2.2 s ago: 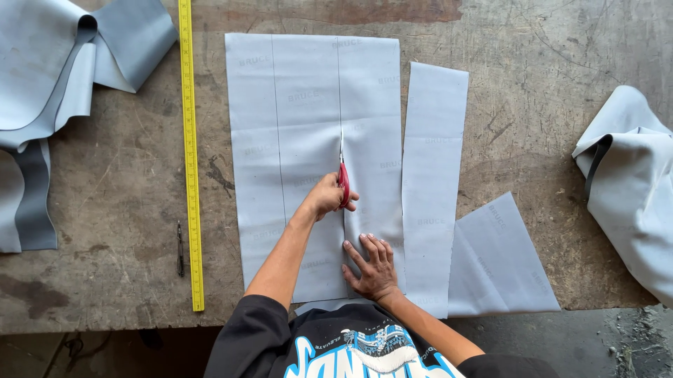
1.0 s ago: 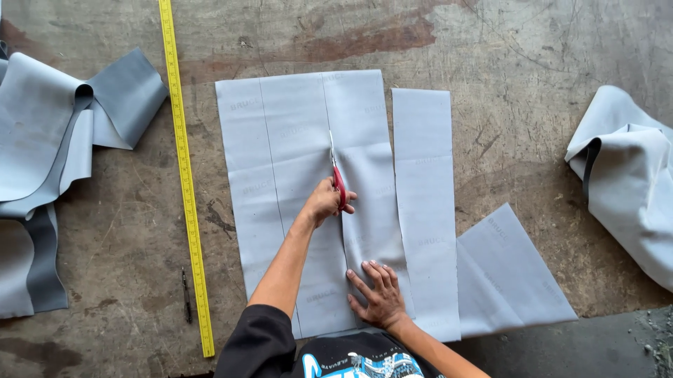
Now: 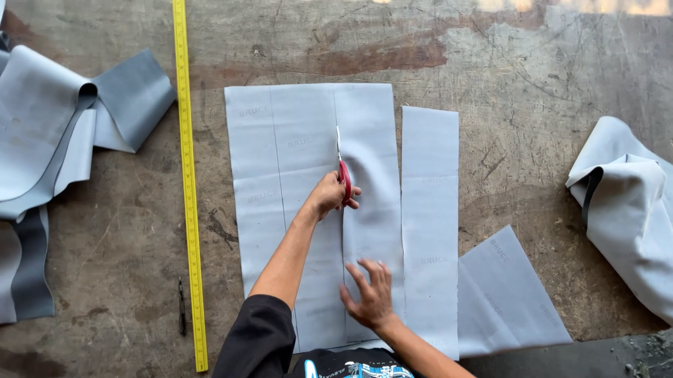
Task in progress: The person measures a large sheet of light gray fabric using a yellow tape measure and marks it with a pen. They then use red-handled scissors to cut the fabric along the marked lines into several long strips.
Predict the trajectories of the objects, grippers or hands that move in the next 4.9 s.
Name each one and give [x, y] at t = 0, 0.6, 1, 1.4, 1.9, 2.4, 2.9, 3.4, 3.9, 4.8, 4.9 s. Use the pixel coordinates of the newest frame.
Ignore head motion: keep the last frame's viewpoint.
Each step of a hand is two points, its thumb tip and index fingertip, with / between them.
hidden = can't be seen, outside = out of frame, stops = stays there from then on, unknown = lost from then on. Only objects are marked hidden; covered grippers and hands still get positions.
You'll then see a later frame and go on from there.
red-handled scissors: [343, 174] [345, 162] [341, 145] [340, 133] [340, 124] [324, 137] [289, 358] [305, 372] [298, 346] [309, 352] [310, 353]
light gray fabric sheet: [316, 215] [319, 209] [320, 208] [318, 207] [317, 202] [288, 207] [288, 207] [273, 205] [276, 194] [281, 198] [282, 201]
long light gray fabric strip: hidden hidden hidden hidden hidden [371, 199] [370, 224] stops
left hand: [352, 192]/[349, 185] [354, 183]/[351, 172] [351, 167]/[348, 159] [348, 153]/[347, 153] [349, 144]/[351, 141] [337, 151]/[333, 140] [308, 372]/[296, 358] outside [314, 351]/[310, 350] [324, 371]/[317, 358] [326, 373]/[318, 359]
right hand: [342, 284]/[347, 265] [328, 257]/[332, 229] [328, 257]/[333, 230] [328, 255]/[333, 229] [327, 256]/[332, 229] [322, 257]/[331, 227] [311, 244]/[314, 211] [288, 295]/[281, 262] [318, 337]/[316, 318] [300, 312]/[304, 311] [302, 312]/[307, 313]

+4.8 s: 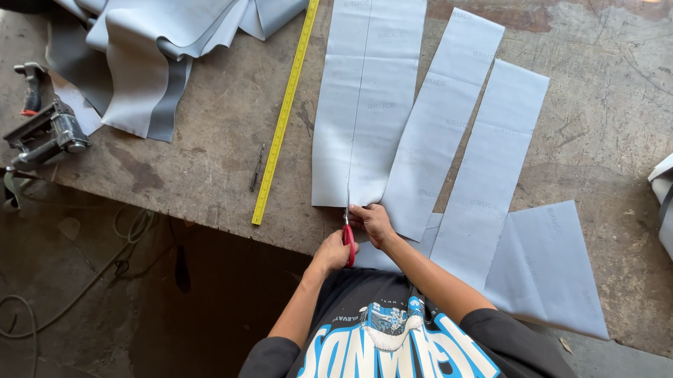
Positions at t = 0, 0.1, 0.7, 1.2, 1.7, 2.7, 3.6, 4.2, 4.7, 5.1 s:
red-handled scissors: [348, 234] [349, 236] [354, 240] [358, 243] [360, 239] [358, 237] [360, 229] [362, 225] [358, 222] [356, 225]
light gray fabric sheet: [366, 100] [366, 104] [367, 116] [368, 122] [366, 125] [365, 128] [365, 136] [364, 142] stops
left hand: [357, 250]/[352, 245] [358, 252]/[352, 247] [361, 258]/[363, 263] [363, 260]/[362, 263] [367, 254]/[368, 260] [364, 249]/[360, 258] [365, 245]/[362, 251] [368, 240]/[366, 247] [374, 232]/[365, 240] [371, 245]/[361, 241]
right hand: [348, 205]/[351, 210] [350, 207]/[353, 212] [353, 216]/[357, 226] [357, 229]/[363, 241] [358, 235]/[367, 247] [363, 250]/[377, 260] [368, 263]/[381, 269] [368, 271]/[379, 272] [377, 250]/[389, 248] [377, 246]/[379, 241]

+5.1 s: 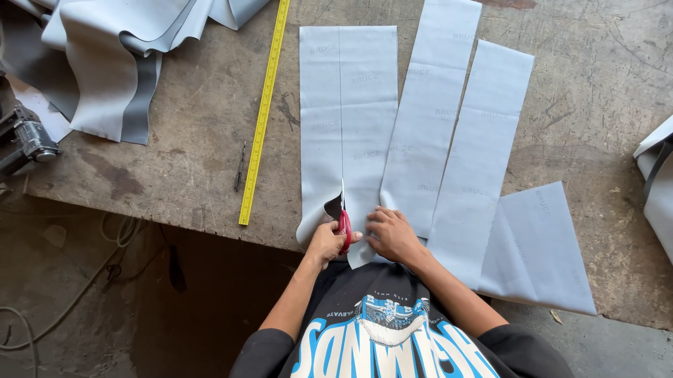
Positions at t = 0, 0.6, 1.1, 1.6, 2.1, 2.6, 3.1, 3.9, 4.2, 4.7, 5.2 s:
red-handled scissors: [345, 219] [348, 218] [347, 208] [345, 199] [346, 191] [346, 184] [345, 186] [344, 160] [344, 171] [334, 146] [339, 164]
light gray fabric sheet: [346, 136] [347, 138] [346, 136] [346, 136] [344, 137] [348, 138] [341, 139] [344, 126] [342, 120] [338, 106] [344, 118]
left hand: [361, 239]/[351, 235] [353, 237]/[351, 231] [352, 226]/[352, 224] [348, 221]/[352, 217] [348, 211]/[349, 210] [344, 203]/[348, 203] [350, 205]/[350, 200] [338, 184]/[333, 187] [321, 168]/[315, 171] [296, 162]/[294, 152] [342, 180]/[345, 180]
right hand: [367, 240]/[369, 234] [376, 253]/[357, 229] [376, 254]/[354, 228] [378, 252]/[353, 229] [379, 250]/[351, 229] [375, 252]/[353, 230] [356, 240]/[353, 222] [309, 196]/[314, 174] [302, 183]/[302, 181] [304, 160]/[302, 150] [342, 189]/[349, 174]

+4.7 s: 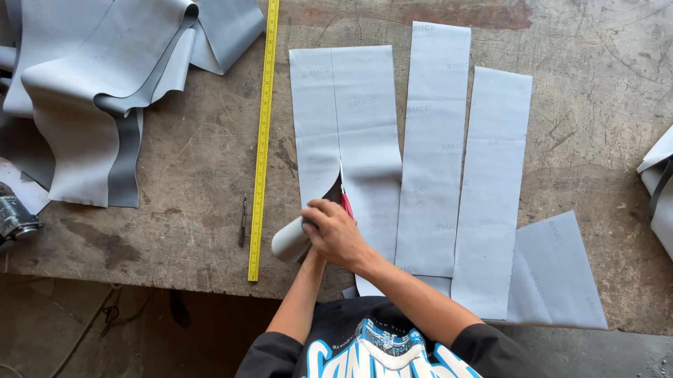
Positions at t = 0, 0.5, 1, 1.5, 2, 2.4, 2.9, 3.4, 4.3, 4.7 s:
red-handled scissors: [346, 202] [348, 208] [353, 233] [354, 223] [349, 220] [347, 197] [345, 199] [342, 204] [350, 207] [348, 199]
light gray fabric sheet: [346, 161] [351, 166] [356, 189] [356, 186] [353, 185] [353, 182] [349, 178] [348, 183] [354, 188] [354, 186]
left hand: [308, 224]/[304, 212] [353, 225]/[355, 225] [357, 251]/[356, 246] [358, 243]/[358, 239] [357, 234]/[356, 233] [325, 210]/[332, 204] [308, 230]/[307, 232] [354, 223]/[352, 220] [352, 229]/[356, 224] [350, 219]/[353, 217]
right hand: [317, 220]/[313, 210] [357, 243]/[362, 223] [361, 288]/[363, 270] [363, 290]/[367, 276] [344, 232]/[343, 207] [320, 231]/[324, 231] [324, 219]/[325, 213] [363, 245]/[363, 214] [365, 265]/[365, 232] [365, 265]/[365, 232]

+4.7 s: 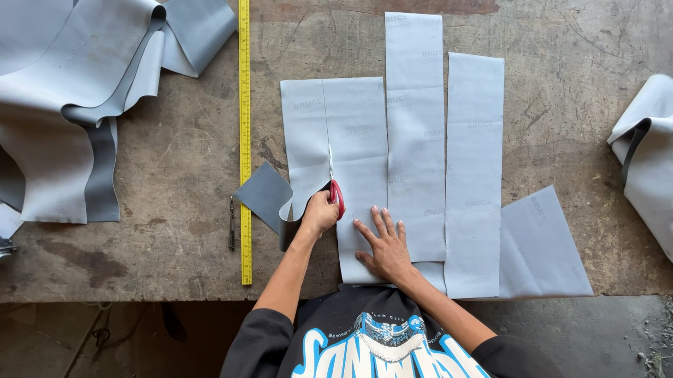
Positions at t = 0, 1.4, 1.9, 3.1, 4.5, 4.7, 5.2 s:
red-handled scissors: [334, 190] [359, 284] [375, 312] [383, 344] [377, 332] stops
light gray fabric sheet: [340, 176] [385, 230] [423, 250] [463, 288] [442, 308] [439, 308] [433, 308]
left hand: [338, 210]/[341, 208] [353, 301]/[357, 279] [362, 329]/[372, 311] [379, 359]/[397, 346] [369, 345]/[384, 328] [373, 348]/[387, 317] [368, 346]/[378, 323]
right hand: [358, 254]/[355, 221] [437, 239]/[454, 250] [454, 269]/[437, 237] [489, 334]/[473, 269] [450, 316]/[471, 256] [447, 309]/[432, 283] [448, 318]/[431, 287]

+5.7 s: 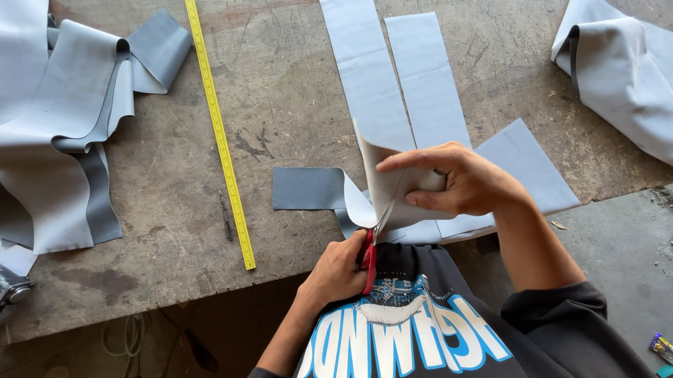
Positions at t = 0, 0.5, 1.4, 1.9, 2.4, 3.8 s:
red-handled scissors: [371, 250] [370, 246] [373, 241] [313, 219] [290, 217] [254, 180]
light gray fabric sheet: [396, 189] [388, 193] [380, 206] [401, 196] hidden [360, 94]
left hand: [367, 269]/[370, 244] [372, 266]/[373, 237] [379, 267]/[372, 243] [331, 230]/[320, 214] [306, 226]/[297, 220] [283, 200]/[268, 196]
right hand: [410, 200]/[383, 172] [400, 198]/[380, 177] [388, 223]/[364, 197] [409, 184]/[388, 166] unknown

